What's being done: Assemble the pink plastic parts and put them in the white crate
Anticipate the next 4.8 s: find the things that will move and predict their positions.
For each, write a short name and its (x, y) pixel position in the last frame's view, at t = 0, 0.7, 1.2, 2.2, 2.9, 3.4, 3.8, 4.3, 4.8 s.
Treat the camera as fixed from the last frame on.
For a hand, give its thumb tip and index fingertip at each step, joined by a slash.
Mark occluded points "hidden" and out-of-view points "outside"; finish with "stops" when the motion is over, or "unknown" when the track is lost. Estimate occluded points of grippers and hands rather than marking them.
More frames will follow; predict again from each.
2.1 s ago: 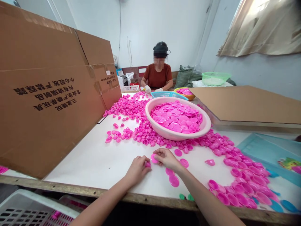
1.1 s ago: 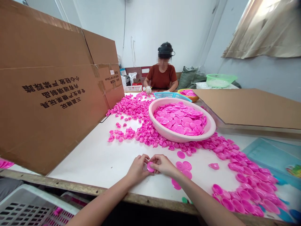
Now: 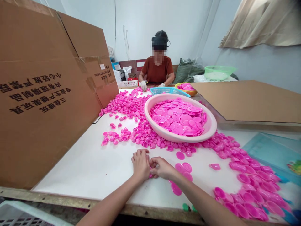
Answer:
pink plastic disc: (151, 174) outside hidden hidden hidden hidden hidden hidden hidden
pink plastic disc: (180, 155) (180, 155) (180, 155) (180, 155) (180, 155) (180, 155) (180, 155) (164, 160) (147, 164)
small pink plastic cap: hidden hidden hidden hidden hidden hidden (126, 153) (144, 165) hidden
left hand: (147, 156)/(149, 153) (39, 211)/(37, 216) outside (107, 162)/(104, 153) (127, 143)/(124, 135) (128, 154)/(127, 147) (127, 155)/(129, 149) (144, 167)/(146, 164) (148, 169)/(146, 158)
right hand: (149, 172)/(150, 169) (152, 179)/(148, 174) (147, 197)/(145, 191) (154, 191)/(151, 189) (155, 193)/(151, 191) (186, 181)/(185, 176) (180, 159)/(178, 156) (181, 157)/(178, 153) (146, 160)/(145, 162)

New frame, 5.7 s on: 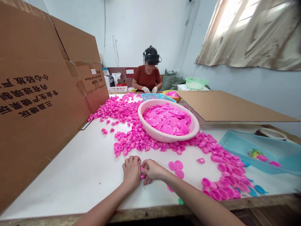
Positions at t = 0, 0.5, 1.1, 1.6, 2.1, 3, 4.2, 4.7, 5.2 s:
pink plastic disc: (142, 173) (123, 186) hidden hidden hidden hidden hidden hidden hidden
pink plastic disc: (172, 166) (172, 166) (172, 166) (169, 164) (160, 166) (144, 170) (120, 186) hidden hidden
pink plastic disc: (167, 175) (167, 175) (167, 175) (167, 175) (167, 175) (167, 175) hidden (160, 175) (158, 173)
left hand: (140, 161)/(140, 161) (120, 170)/(121, 170) (99, 184)/(99, 176) (143, 171)/(144, 163) (146, 172)/(145, 160) (148, 175)/(144, 161) (122, 168)/(119, 171) (82, 190)/(77, 183) (139, 162)/(140, 157)
right hand: (141, 170)/(143, 169) (144, 173)/(144, 177) (173, 171)/(170, 164) (173, 171)/(168, 163) (170, 163)/(166, 163) (144, 168)/(145, 166) (144, 179)/(142, 178) (157, 172)/(153, 172) (160, 177)/(157, 172)

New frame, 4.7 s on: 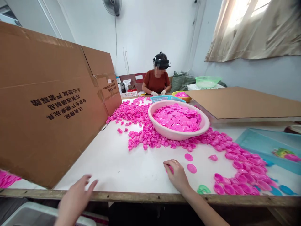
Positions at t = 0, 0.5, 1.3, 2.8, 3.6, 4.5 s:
pink plastic disc: (170, 169) (170, 167) (150, 158) hidden hidden hidden
pink plastic disc: (189, 157) (189, 157) (189, 157) (180, 154) (184, 157) (156, 159)
left hand: (106, 174)/(102, 170) (150, 156)/(151, 152) (152, 163)/(150, 159) unknown
right hand: (166, 164)/(163, 165) (170, 170)/(167, 165) (150, 158)/(152, 157) (182, 157)/(180, 154) (184, 155)/(182, 152) (158, 157)/(156, 154)

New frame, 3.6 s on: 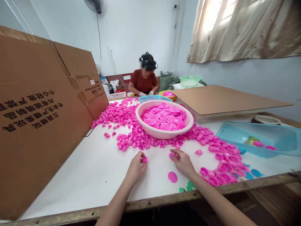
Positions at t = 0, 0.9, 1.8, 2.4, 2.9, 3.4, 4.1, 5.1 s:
pink plastic disc: (173, 156) (146, 161) (148, 165) (111, 185) hidden hidden hidden hidden
pink plastic disc: (173, 177) (173, 177) (173, 177) (173, 177) (167, 175) (167, 173) (155, 154) (149, 166)
left hand: (145, 163)/(146, 157) (146, 165)/(143, 158) (142, 152)/(142, 151) (122, 164)/(121, 167) (109, 168)/(106, 161) (146, 163)/(146, 160) (151, 169)/(147, 163) (145, 154)/(144, 152)
right hand: (173, 154)/(171, 151) (148, 159)/(146, 157) (145, 168)/(148, 162) (152, 162)/(152, 164) (168, 170)/(164, 169) (168, 173)/(165, 171) (154, 152)/(156, 152) (148, 167)/(148, 162)

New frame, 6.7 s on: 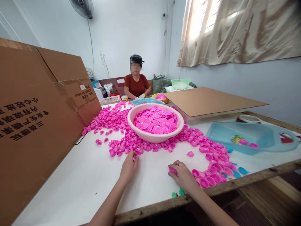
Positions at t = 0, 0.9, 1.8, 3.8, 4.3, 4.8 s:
pink plastic disc: (173, 171) (142, 171) (141, 186) hidden hidden hidden
left hand: (137, 157)/(137, 155) (144, 175)/(142, 166) (137, 167)/(139, 164) (103, 172)/(103, 170) (102, 172)/(103, 171) (100, 172)/(101, 170)
right hand: (171, 171)/(168, 167) (143, 169)/(143, 167) (138, 182)/(141, 179) unknown

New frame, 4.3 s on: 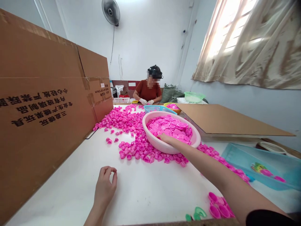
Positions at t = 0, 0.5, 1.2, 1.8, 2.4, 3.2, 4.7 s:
handful of pink plastic discs: hidden hidden (121, 161) (117, 184) (119, 196) (111, 187) (106, 200)
left hand: (115, 174)/(116, 172) (114, 173)/(114, 170) (106, 168)/(106, 164) (113, 171)/(112, 167) (112, 171)/(110, 169) (137, 196)/(136, 176) (116, 183)/(118, 177)

